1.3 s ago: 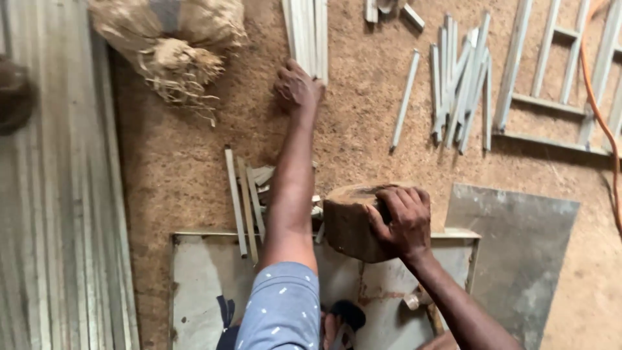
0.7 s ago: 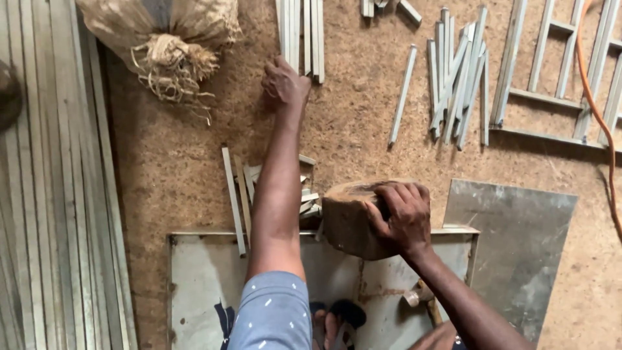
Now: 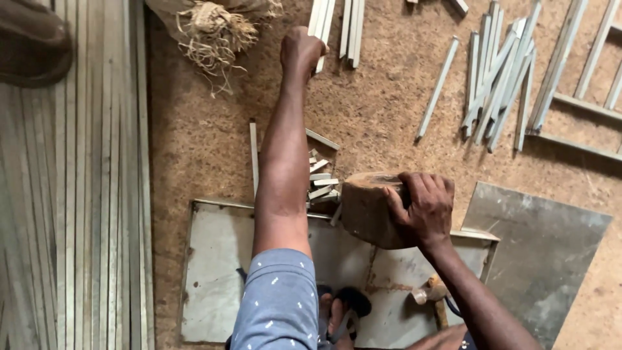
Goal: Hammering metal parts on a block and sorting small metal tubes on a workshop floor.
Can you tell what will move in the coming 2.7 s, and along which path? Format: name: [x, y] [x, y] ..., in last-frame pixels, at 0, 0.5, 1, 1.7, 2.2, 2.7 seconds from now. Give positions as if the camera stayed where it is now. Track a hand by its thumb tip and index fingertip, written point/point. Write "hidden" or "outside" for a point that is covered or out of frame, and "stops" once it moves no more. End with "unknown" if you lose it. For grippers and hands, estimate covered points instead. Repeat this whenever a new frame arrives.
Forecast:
bunch of long square metal tubes: [321, 24] [260, 120] [261, 202] [252, 189] stops
bunch of three square metal tubes: [353, 29] [353, 29] [353, 29] [353, 29] outside [262, 153]
left hand: [316, 43]/[313, 44] [239, 161]/[242, 159] [247, 261]/[235, 240] [361, 33]/[339, 4] [342, 27]/[327, 27] [252, 194]/[241, 189]
right hand: [387, 186]/[403, 176] [375, 178]/[393, 173] [383, 179]/[400, 172] [380, 178]/[395, 166] [375, 184]/[393, 169] [370, 197]/[392, 184]

